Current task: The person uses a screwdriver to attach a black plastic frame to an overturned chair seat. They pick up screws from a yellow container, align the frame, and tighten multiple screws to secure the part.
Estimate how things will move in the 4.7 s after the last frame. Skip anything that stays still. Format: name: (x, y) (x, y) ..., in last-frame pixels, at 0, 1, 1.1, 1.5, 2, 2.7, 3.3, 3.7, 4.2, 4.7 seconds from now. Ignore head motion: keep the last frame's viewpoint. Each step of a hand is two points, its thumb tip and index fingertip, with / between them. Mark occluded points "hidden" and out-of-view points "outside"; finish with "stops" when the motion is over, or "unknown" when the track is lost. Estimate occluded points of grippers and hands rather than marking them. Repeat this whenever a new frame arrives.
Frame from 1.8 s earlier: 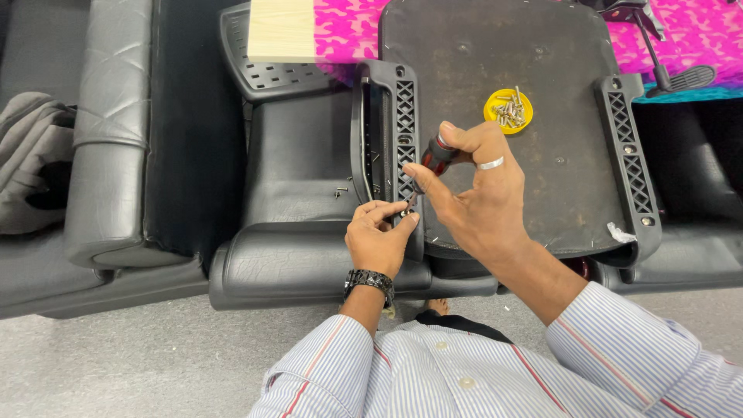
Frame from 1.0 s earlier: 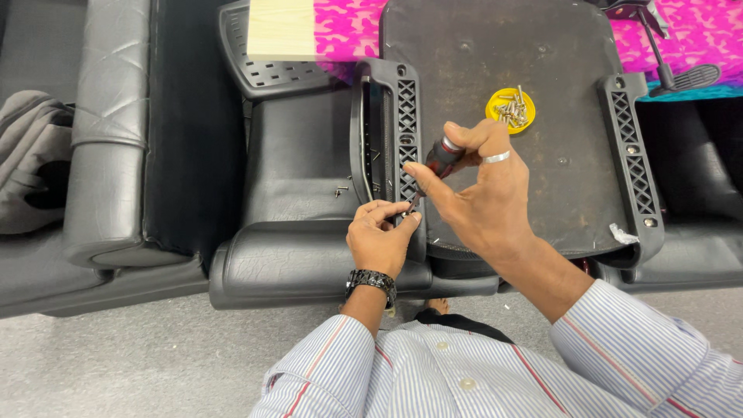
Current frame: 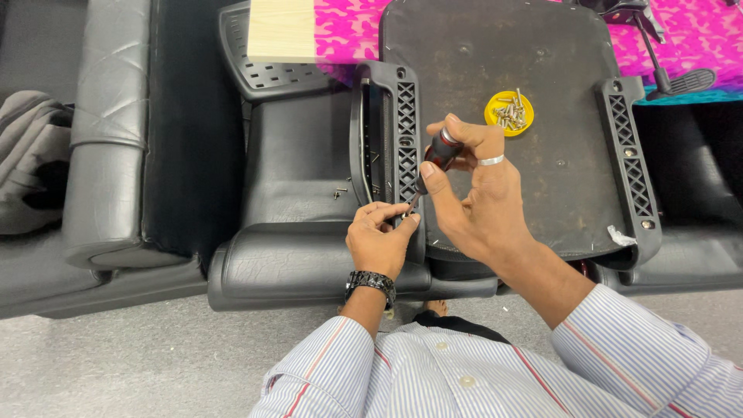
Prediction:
red and black screwdriver: (438, 158) (435, 159) (432, 157) (432, 161) (433, 168) (440, 165) (437, 154) (438, 160) (434, 173) (434, 172)
left hand: (417, 219)/(406, 205) (415, 216)/(405, 205) (415, 217)/(405, 207) (413, 217)/(403, 207) (413, 218)/(403, 208) (411, 217)/(403, 206) (407, 224)/(391, 202) (437, 238)/(371, 192) stops
right hand: (426, 171)/(452, 131) (420, 167)/(448, 129) (412, 164)/(442, 130) (418, 167)/(444, 134) (413, 171)/(443, 141) (428, 180)/(458, 144) (432, 164)/(458, 115) (432, 176)/(456, 128) (426, 190)/(443, 145) (415, 187)/(440, 145)

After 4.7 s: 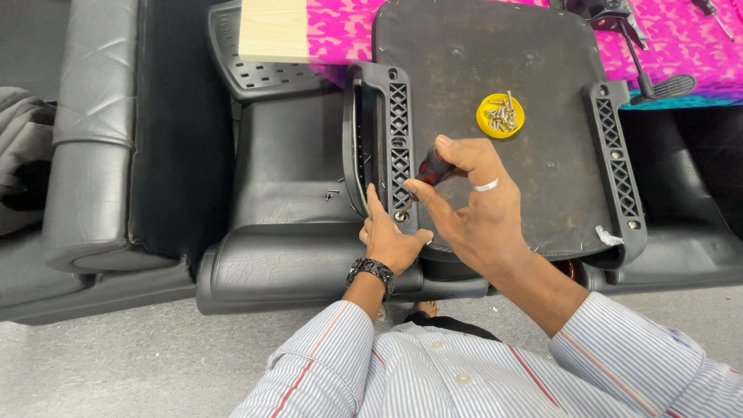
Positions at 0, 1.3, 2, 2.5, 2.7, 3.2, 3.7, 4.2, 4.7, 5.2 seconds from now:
red and black screwdriver: (431, 170) (395, 185) (387, 192) (401, 183) (403, 181) (417, 163) (418, 173) (416, 172) (421, 166) (424, 161)
left hand: (429, 238)/(365, 188) (429, 227)/(366, 186) (429, 213)/(372, 178) (431, 225)/(370, 182) stops
right hand: (412, 184)/(438, 142) (388, 202)/(391, 163) (373, 210)/(384, 173) (389, 198)/(406, 163) (392, 194)/(406, 165) (400, 178)/(421, 137) (400, 185)/(421, 144) (394, 188)/(415, 144) (407, 181)/(421, 141) (414, 169)/(423, 129)

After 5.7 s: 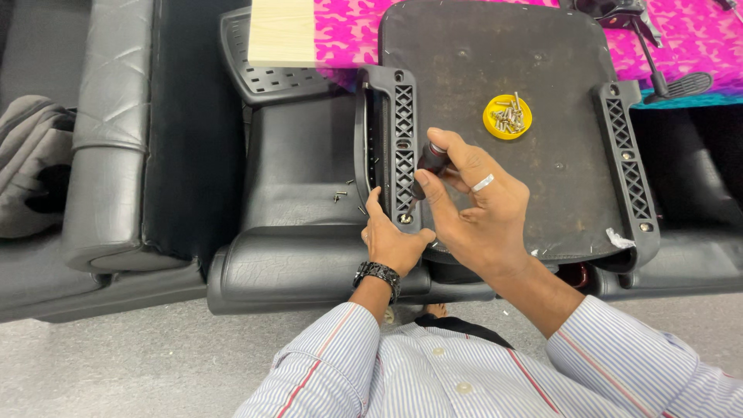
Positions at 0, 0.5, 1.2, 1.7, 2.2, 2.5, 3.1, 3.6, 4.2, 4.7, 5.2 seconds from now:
red and black screwdriver: (427, 166) (421, 171) (426, 167) (426, 167) (423, 167) (430, 160) (437, 157) (445, 165) (461, 186) (461, 172) (462, 167)
right hand: (420, 176)/(434, 129) (410, 181)/(423, 142) (419, 174)/(428, 130) (415, 176)/(428, 132) (405, 176)/(423, 135) (423, 168)/(434, 122) (432, 161)/(443, 117) (438, 171)/(454, 129) (464, 192)/(482, 147) (464, 178)/(482, 126) (466, 165)/(480, 116)

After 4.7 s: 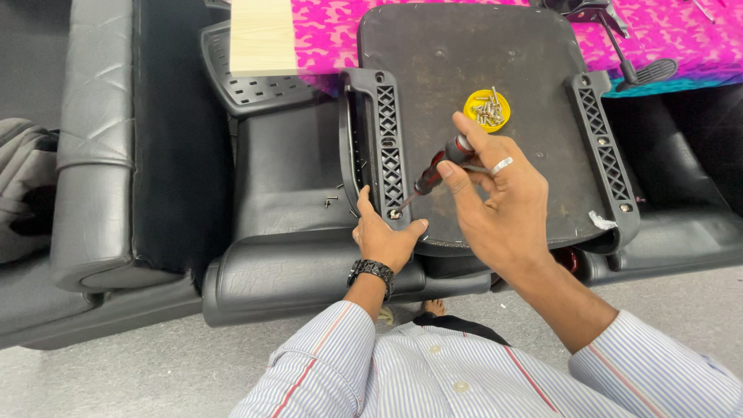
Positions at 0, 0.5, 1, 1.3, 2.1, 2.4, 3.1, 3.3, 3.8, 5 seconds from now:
red and black screwdriver: (441, 165) (442, 159) (437, 155) (432, 162) (423, 168) (431, 169) (433, 170) (440, 168) (451, 162) (440, 155)
silver screw: (395, 214) (397, 213) (395, 212) (393, 212) (399, 210) (400, 210) (405, 208) (409, 206) (416, 205) (402, 207)
left hand: (424, 225)/(363, 187) (424, 225)/(362, 186) (425, 225)/(363, 188) (424, 224)/(364, 187) (423, 222)/(365, 187) (421, 221)/(364, 187) (422, 217)/(365, 190) (423, 214)/(365, 188) (425, 215)/(367, 190) (405, 217)/(399, 207)
right hand: (444, 170)/(458, 118) (446, 158)/(456, 108) (440, 157)/(451, 105) (423, 165)/(436, 119) (419, 176)/(427, 126) (417, 175)/(434, 131) (427, 181)/(437, 134) (433, 178)/(445, 131) (450, 173)/(464, 122) (428, 160)/(447, 113)

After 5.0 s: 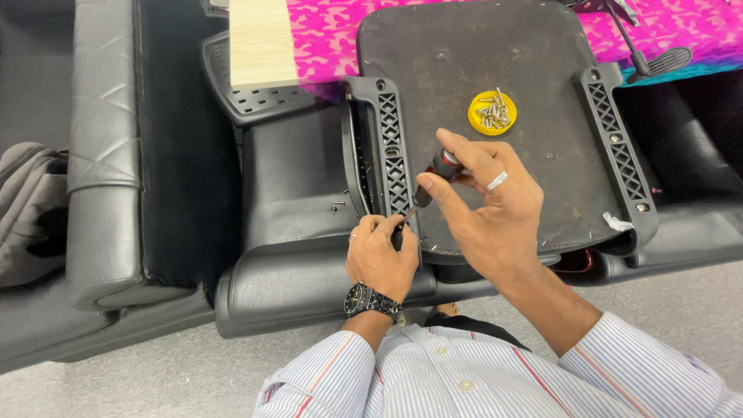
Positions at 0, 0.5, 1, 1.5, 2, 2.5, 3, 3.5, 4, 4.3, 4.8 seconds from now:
red and black screwdriver: (437, 174) (436, 169) (437, 166) (439, 168) (435, 173) (438, 172) (441, 171) (450, 164) (451, 164) (449, 167) (443, 166)
right hand: (425, 179)/(441, 132) (434, 173)/(447, 123) (436, 170)/(446, 121) (440, 174)/(450, 124) (422, 177)/(439, 134) (429, 176)/(447, 134) (431, 168)/(446, 125) (448, 163)/(468, 116) (455, 167)/(471, 120) (445, 169)/(466, 118) (438, 172)/(454, 119)

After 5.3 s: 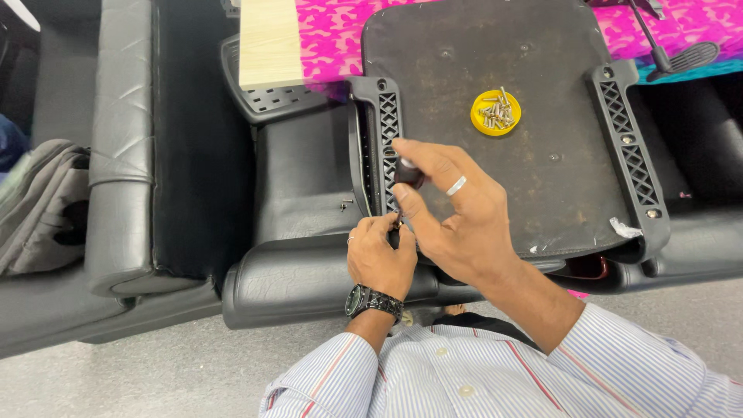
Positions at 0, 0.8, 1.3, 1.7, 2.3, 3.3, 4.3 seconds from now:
red and black screwdriver: (405, 178) (413, 181) (415, 175) (410, 179) (418, 169) (413, 164) (392, 170)
left hand: (405, 226)/(396, 217) (414, 227)/(398, 235) (409, 224)/(397, 217) stops
right hand: (401, 188)/(403, 145) (401, 198)/(400, 151) (401, 190)/(397, 150) (393, 194)/(390, 152) (408, 182)/(412, 135) (400, 179)/(410, 128) (376, 183)/(377, 139)

